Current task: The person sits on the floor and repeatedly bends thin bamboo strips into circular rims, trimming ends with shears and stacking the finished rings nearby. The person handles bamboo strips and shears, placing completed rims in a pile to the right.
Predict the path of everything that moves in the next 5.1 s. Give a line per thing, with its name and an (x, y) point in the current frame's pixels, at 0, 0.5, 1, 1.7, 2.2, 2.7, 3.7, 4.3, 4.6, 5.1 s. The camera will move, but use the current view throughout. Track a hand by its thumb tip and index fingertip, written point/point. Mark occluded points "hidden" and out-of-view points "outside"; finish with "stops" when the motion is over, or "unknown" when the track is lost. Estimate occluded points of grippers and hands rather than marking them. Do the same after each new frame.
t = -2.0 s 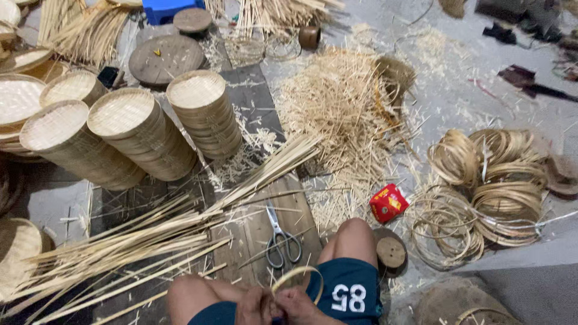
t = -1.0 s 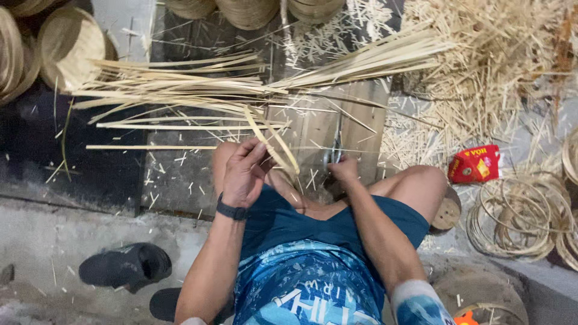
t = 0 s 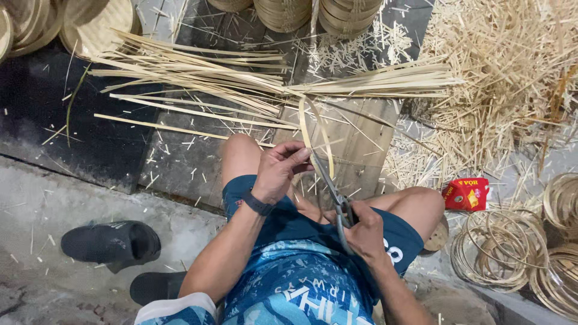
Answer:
metal shears: (336, 200) (344, 177) (319, 168) stops
bamboo ring: (316, 140) (293, 133) (313, 183) (333, 219) (323, 213) hidden hidden hidden hidden hidden
bendable bamboo strip: (181, 130) (181, 130) (181, 130) (181, 130) (181, 130) (181, 130) (194, 119) (178, 122) (156, 157) (239, 151)
left hand: (302, 152)/(306, 147) (277, 140)/(279, 135) (285, 149)/(294, 152) (321, 152)/(312, 182) (309, 165)/(303, 181) (280, 162)/(276, 161) (229, 130)/(227, 136) (232, 154)/(226, 148) (221, 155)/(214, 151) (164, 149)/(170, 140)
right hand: (329, 215)/(342, 212) (332, 185)/(343, 180) (370, 162)/(377, 154) (324, 189)/(322, 180) (339, 176)/(339, 172) (439, 98)/(431, 96) (371, 156)/(372, 159) (324, 153)/(328, 150) (334, 134)/(332, 130) (381, 145)/(389, 136)

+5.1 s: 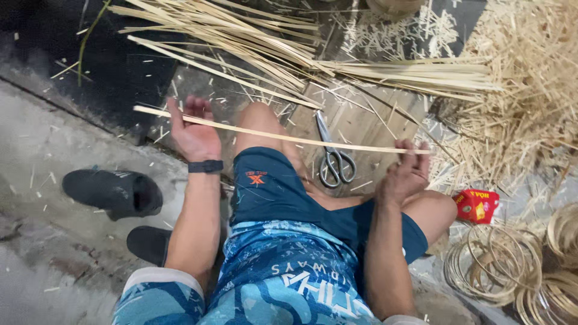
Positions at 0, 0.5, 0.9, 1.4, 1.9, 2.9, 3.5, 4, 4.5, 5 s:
bendable bamboo strip: (282, 138) (234, 193) hidden hidden (301, 148) (390, 123) hidden hidden hidden hidden
left hand: (175, 105)/(183, 96) (234, 111)/(244, 105) (283, 130)/(277, 139) (299, 138)/(287, 145) (293, 127)/(297, 132) (303, 128)/(311, 130) (316, 141)/(320, 140) (332, 157)/(334, 164) (340, 164)/(336, 166) (360, 208)/(360, 216)
right hand: (408, 146)/(419, 138) (316, 132)/(306, 118) (308, 148)/(282, 137) (311, 148)/(304, 140) (338, 146)/(339, 133) (357, 160)/(346, 164) (344, 165)/(348, 150) (349, 152)/(345, 147) (354, 159)/(359, 153) (355, 145)/(351, 147)

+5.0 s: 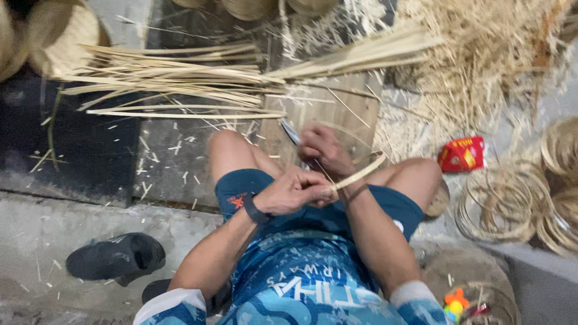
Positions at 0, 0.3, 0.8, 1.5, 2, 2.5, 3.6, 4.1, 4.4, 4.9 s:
bendable bamboo strip: (348, 162) (318, 137) (335, 148) (305, 131) (285, 141) (331, 141) (286, 167) (287, 171) (309, 159) (320, 183)
left hand: (327, 191)/(332, 199) (306, 164)/(315, 157) (300, 180)/(304, 182) (280, 151)/(286, 154) (290, 162)/(293, 158) (293, 147)/(295, 138) (292, 145)/(295, 146) (288, 145)/(299, 152) (287, 139)/(279, 140) (293, 173)/(295, 168)
right hand: (309, 136)/(307, 140) (311, 163)/(311, 161) (313, 149)/(310, 146) (308, 169)/(303, 166) (302, 177)/(304, 162) (318, 140)/(305, 135) (315, 152)/(319, 152) (308, 171)/(311, 167) (376, 144)/(369, 142) (297, 184)/(300, 196)

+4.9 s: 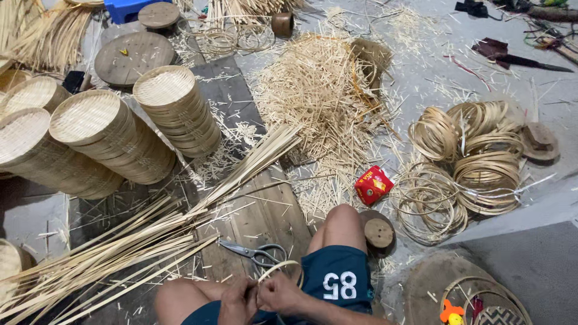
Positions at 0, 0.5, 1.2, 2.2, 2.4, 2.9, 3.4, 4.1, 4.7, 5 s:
bendable bamboo strip: (280, 282) (217, 249) (198, 213) (281, 299) (270, 299) hidden hidden hidden hidden hidden
bendable bamboo strip: (144, 280) (144, 280) (144, 280) (144, 280) (144, 280) (114, 293) (69, 317) (208, 250) (130, 321) outside
left hand: (252, 287)/(251, 281) (250, 271)/(248, 266) (233, 237)/(232, 231) (234, 230)/(247, 261) (210, 244)/(239, 260) (204, 255)/(202, 252) (210, 240)/(212, 234) outside outside/(108, 323) (160, 302)/(169, 302)
right hand: (260, 295)/(268, 304) (258, 301)/(268, 302) (266, 289)/(270, 279) (250, 259)/(246, 252) (255, 257)/(250, 255) (248, 197)/(246, 197) (259, 240)/(261, 230) (298, 186)/(300, 183) (210, 246)/(206, 231) (203, 291)/(176, 300)

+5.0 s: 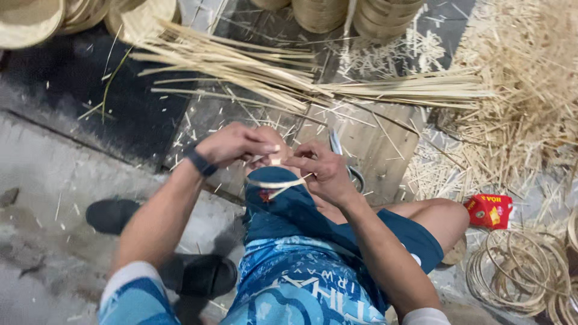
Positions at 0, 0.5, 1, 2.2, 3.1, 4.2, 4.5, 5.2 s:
bendable bamboo strip: (275, 181) (275, 171) (301, 144) (368, 171) (401, 225) (386, 189) (349, 183) (356, 182)
left hand: (269, 148)/(272, 152) (282, 156)/(286, 158) (289, 148)/(293, 154) (332, 182)/(335, 190) (344, 209)/(344, 213) (334, 185)/(342, 181) (332, 170)/(333, 174) (342, 176)/(350, 173)
right hand: (305, 171)/(286, 161) (295, 163)/(292, 154) (312, 163)/(323, 141) (337, 157)/(340, 159) (353, 165)/(347, 162) (349, 185)/(349, 172) (344, 207)/(345, 204) (352, 192)/(352, 186)

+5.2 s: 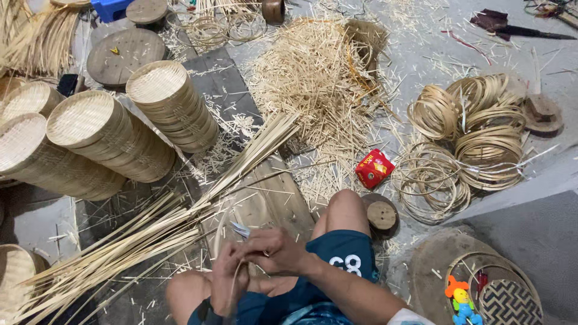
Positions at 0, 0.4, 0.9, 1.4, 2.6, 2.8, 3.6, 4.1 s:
bendable bamboo strip: (230, 253) (266, 214) (266, 275) (225, 277) (268, 240) (257, 238) (249, 233) (180, 243)
left hand: (243, 254)/(245, 246) (251, 240)/(245, 230) (241, 253)/(243, 246) (242, 249)/(245, 243) (246, 252)/(242, 244) (239, 245)/(236, 236) (221, 242)/(217, 230) (217, 257)/(210, 252)
right hand: (250, 259)/(244, 256) (246, 236)/(239, 235) (240, 266)/(240, 260) (248, 239)/(251, 238) (247, 249)/(250, 263) (246, 264)/(256, 275) (264, 274)/(273, 275) (309, 236)/(308, 219)

